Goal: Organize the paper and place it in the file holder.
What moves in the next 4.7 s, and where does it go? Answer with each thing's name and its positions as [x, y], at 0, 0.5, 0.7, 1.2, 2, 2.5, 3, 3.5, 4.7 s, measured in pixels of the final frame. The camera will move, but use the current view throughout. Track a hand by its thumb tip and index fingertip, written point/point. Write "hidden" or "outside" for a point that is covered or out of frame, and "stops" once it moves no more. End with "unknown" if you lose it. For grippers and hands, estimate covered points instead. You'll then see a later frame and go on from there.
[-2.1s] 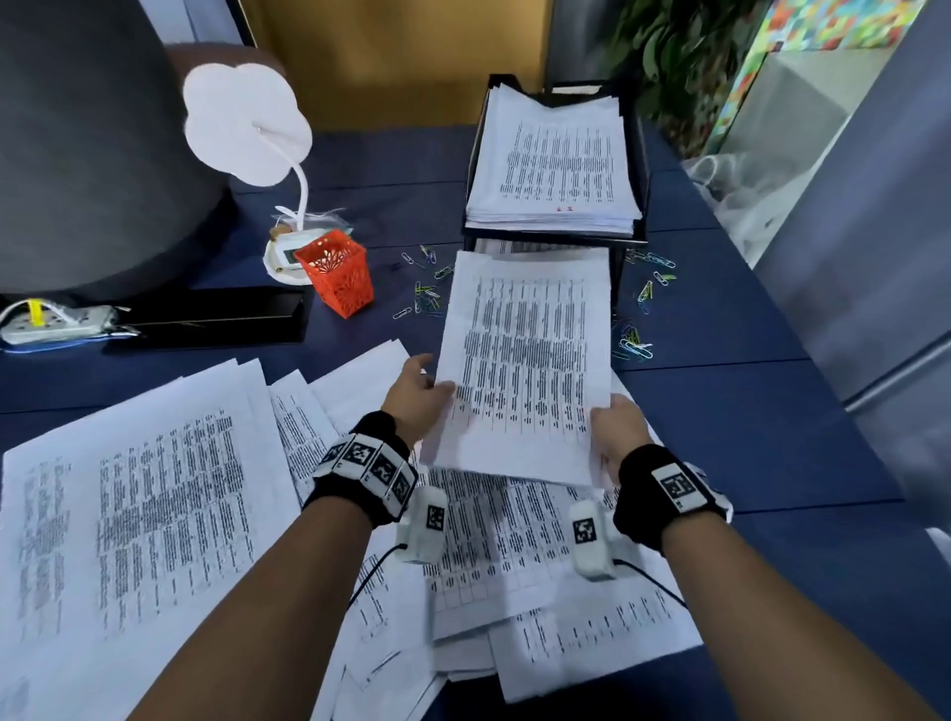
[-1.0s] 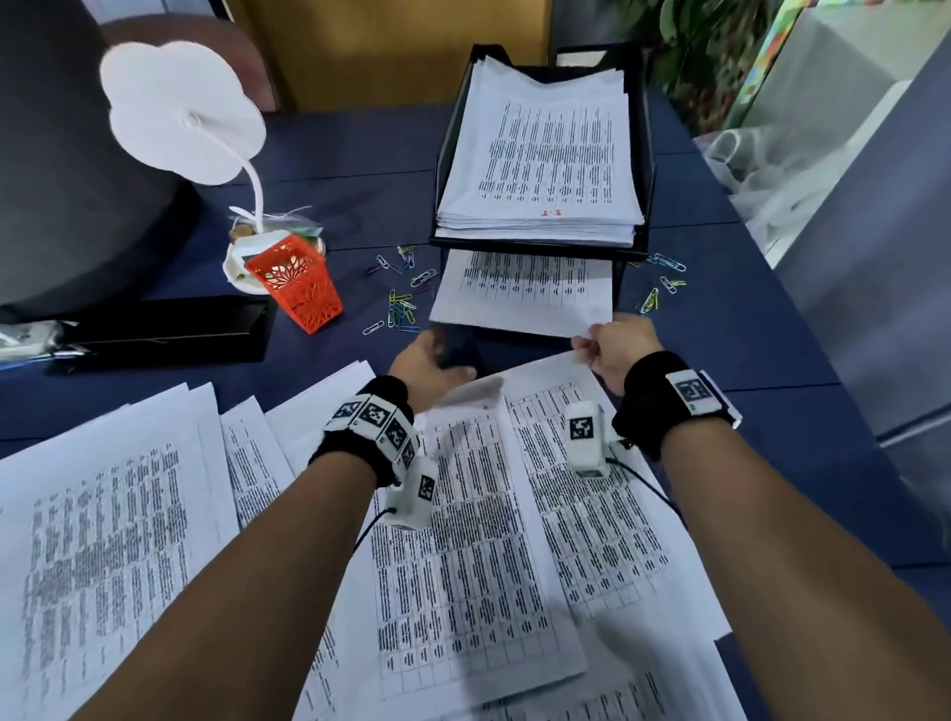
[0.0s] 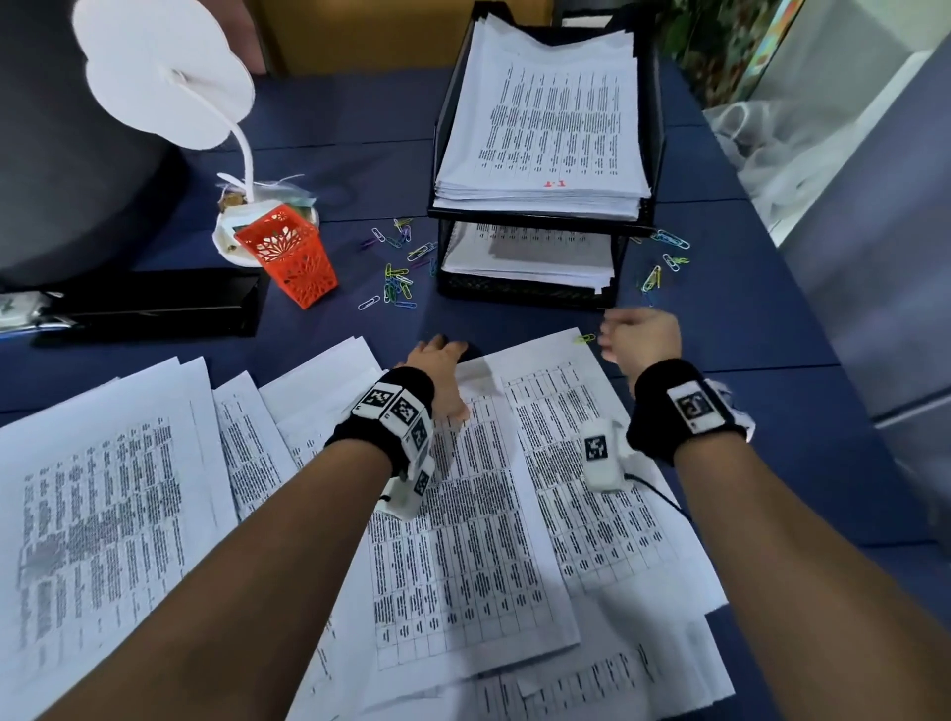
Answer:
stack of printed sheets: [475, 505] [475, 505] [482, 496] [497, 502] [504, 491] [524, 494] [533, 492] [574, 486] [591, 305]
left hand: [466, 414]/[461, 340] [490, 442]/[472, 353] [488, 436]/[468, 361] [489, 441]/[478, 386] [457, 406]/[458, 398] [487, 430]/[478, 377] [449, 437]/[388, 393] [471, 418]/[436, 397] [482, 279]/[476, 263]
right hand: [612, 332]/[604, 322] [562, 368]/[579, 336] [576, 376]/[589, 353] [602, 428]/[617, 381] [625, 423]/[639, 435] [611, 484]/[618, 463] [642, 468]/[636, 444] [645, 471]/[644, 445] [684, 336]/[712, 304]

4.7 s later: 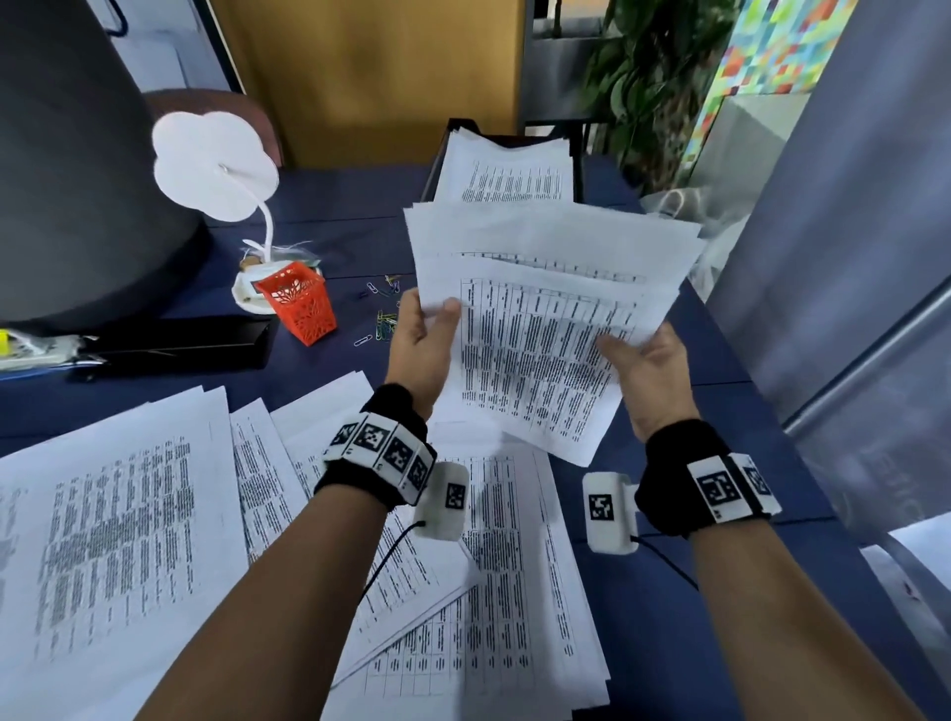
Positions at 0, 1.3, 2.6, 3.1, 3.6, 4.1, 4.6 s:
stack of printed sheets: [541, 330] [533, 322] [502, 234] [511, 195] [510, 160] [505, 195] [502, 198]
left hand: [451, 300]/[447, 290] [463, 316]/[445, 296] [430, 311]/[427, 301] [436, 269]/[432, 252] [433, 223]/[430, 216] [445, 242]/[431, 243] [402, 319]/[398, 293]
right hand: [597, 337]/[610, 311] [590, 342]/[599, 314] [572, 355]/[565, 341] [568, 270]/[561, 257] [577, 229]/[563, 217] [560, 230]/[563, 234] [517, 292]/[512, 290]

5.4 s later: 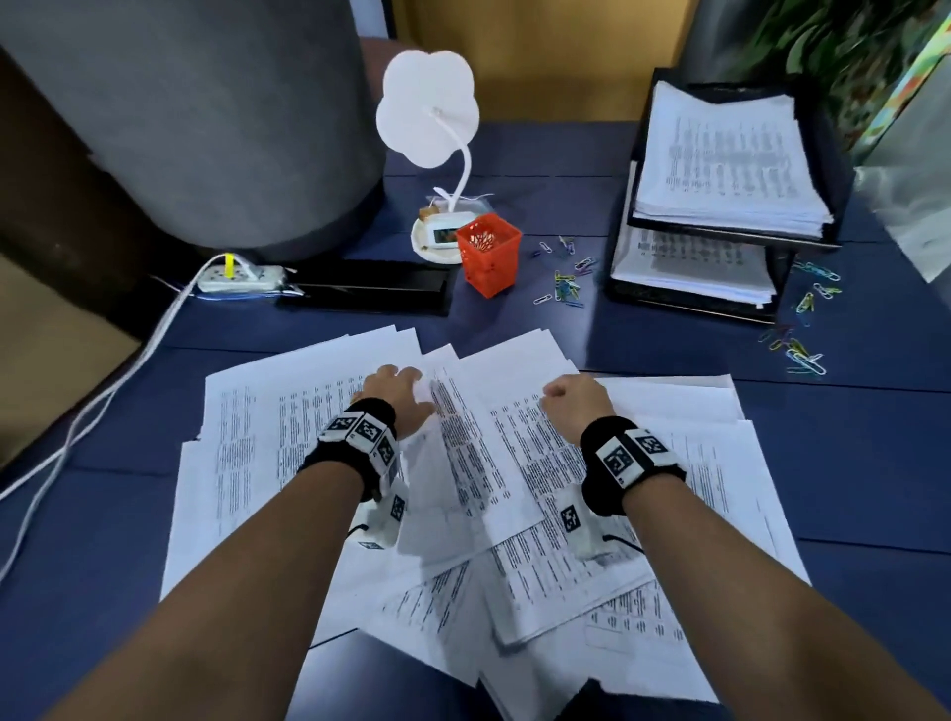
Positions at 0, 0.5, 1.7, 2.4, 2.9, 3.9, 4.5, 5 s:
stack of printed sheets: [330, 446] [358, 460] [422, 461] [436, 455] [468, 468] [507, 257] [527, 291] [544, 274]
left hand: [431, 403]/[414, 372] [331, 412]/[292, 403] [344, 381]/[309, 359] [332, 365]/[307, 355] [419, 371]/[398, 363] [419, 259]/[417, 254] [455, 302]/[446, 288] [464, 305]/[458, 286]
right hand: [545, 399]/[541, 401] [477, 415]/[493, 403] [549, 405]/[546, 404] [541, 415]/[534, 411] [537, 415]/[540, 389] [603, 231]/[607, 212] [587, 350]/[593, 323] [595, 352]/[601, 322]

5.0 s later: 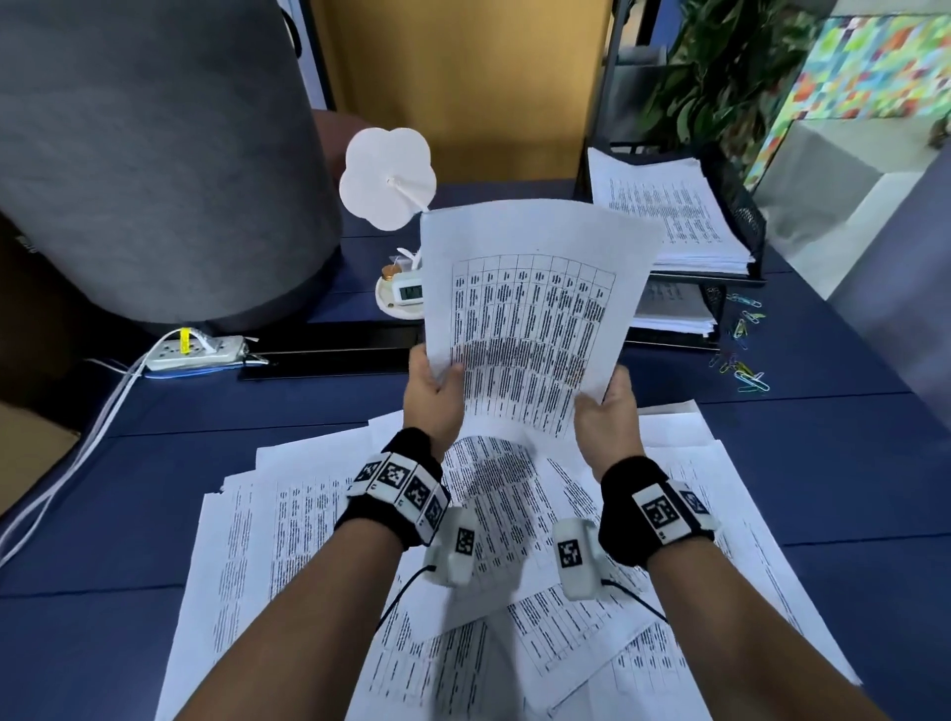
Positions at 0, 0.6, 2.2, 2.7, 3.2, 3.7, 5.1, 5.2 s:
stack of printed sheets: [528, 327] [547, 323] [730, 297] [702, 284] [688, 285] [711, 305] stops
stack of printed sheets: [498, 520] [498, 520] [498, 520] [498, 520] [498, 520] [498, 520] [542, 491] [549, 485]
left hand: [453, 363]/[444, 344] [457, 362]/[457, 348] [589, 357]/[589, 345] [612, 399]/[577, 359] [609, 410]/[581, 358] [568, 412]/[551, 387] [466, 466]/[424, 435] [472, 461]/[425, 447]
right hand: [582, 395]/[584, 366] [580, 430]/[576, 426] [713, 366]/[712, 358] [708, 332]/[719, 323] [693, 327]/[705, 321] [673, 383]/[672, 370] [599, 474]/[605, 454] [604, 471]/[609, 453]

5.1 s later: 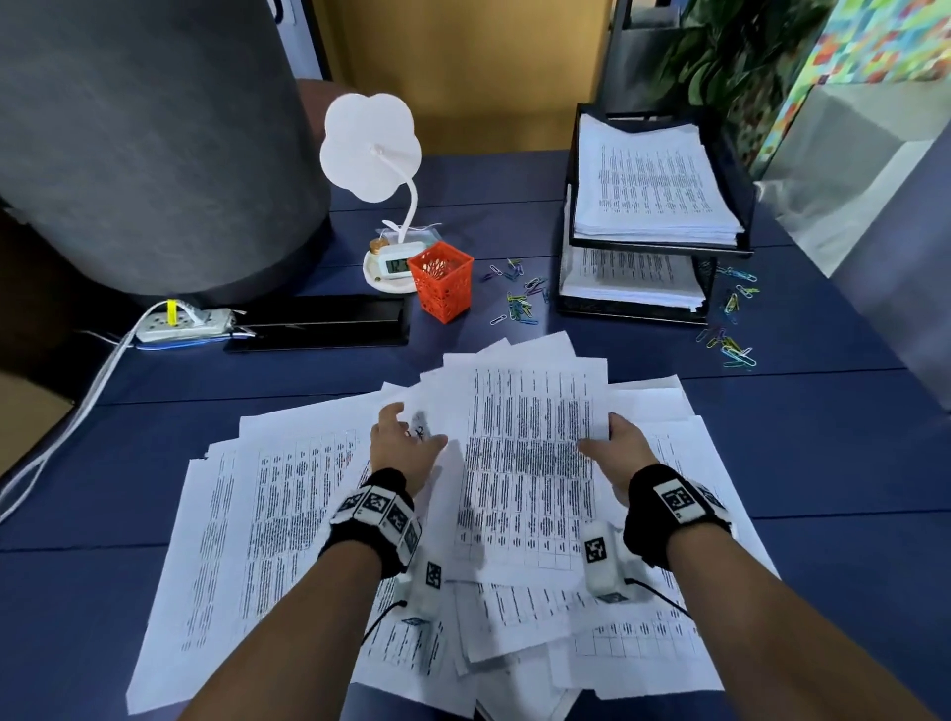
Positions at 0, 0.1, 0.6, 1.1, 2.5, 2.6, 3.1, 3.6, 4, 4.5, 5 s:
stack of printed sheets: [523, 464] [530, 458] [540, 396] [543, 313] [549, 300] [553, 290] [616, 263] [683, 189] [691, 166] [674, 157] [666, 172]
left hand: [441, 436]/[402, 406] [447, 431]/[403, 418] [462, 367]/[451, 358] [466, 337]/[447, 317] [485, 330]/[470, 319] [487, 324]/[475, 307] [554, 287]/[540, 286] [574, 291]/[568, 279] [589, 241]/[595, 225] [597, 215]/[590, 199] [595, 245]/[589, 235]
right hand: [573, 446]/[582, 428] [578, 443]/[586, 426] [603, 392]/[604, 370] [610, 346]/[621, 302] [596, 414]/[588, 404] [605, 411]/[595, 403] [674, 383]/[665, 385] [726, 309]/[731, 306] [742, 257]/[739, 246] [750, 221]/[736, 205] [744, 223]/[732, 218]

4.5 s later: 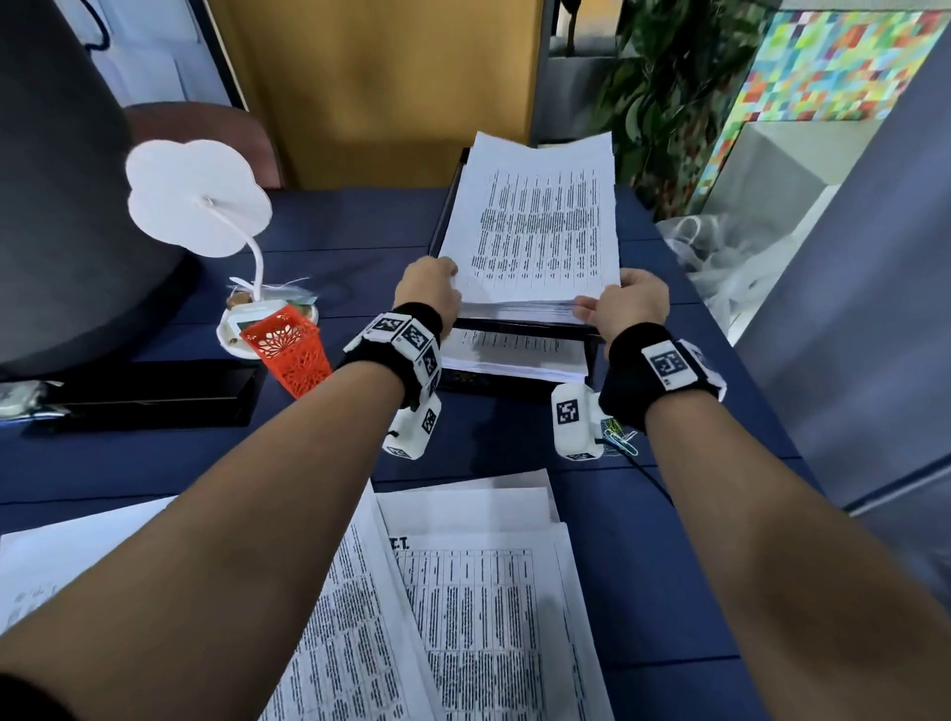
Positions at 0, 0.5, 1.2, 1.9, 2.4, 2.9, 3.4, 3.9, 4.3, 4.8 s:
stack of printed sheets: [535, 223] [522, 242] stops
stack of printed sheets marked H.R.: [349, 632] [349, 632] [349, 632] [324, 610] [330, 510] [293, 422] [331, 405] [397, 477] [473, 452] [497, 416]
left hand: [448, 287]/[447, 267] [442, 324]/[443, 309] [294, 521]/[275, 478] [215, 549]/[180, 499] [221, 495]/[206, 518] [177, 438]/[159, 418] [223, 423]/[219, 410] [317, 480]/[298, 482] [370, 498]/[361, 483] [404, 470]/[400, 465]
right hand: [617, 299]/[606, 278] [606, 304]/[596, 296] [416, 515]/[415, 515] [388, 562]/[385, 569] [410, 501]/[401, 497] [367, 469]/[361, 432] [390, 487]/[393, 496] [470, 559]/[452, 549] [535, 538]/[522, 522] [552, 481]/[550, 470]

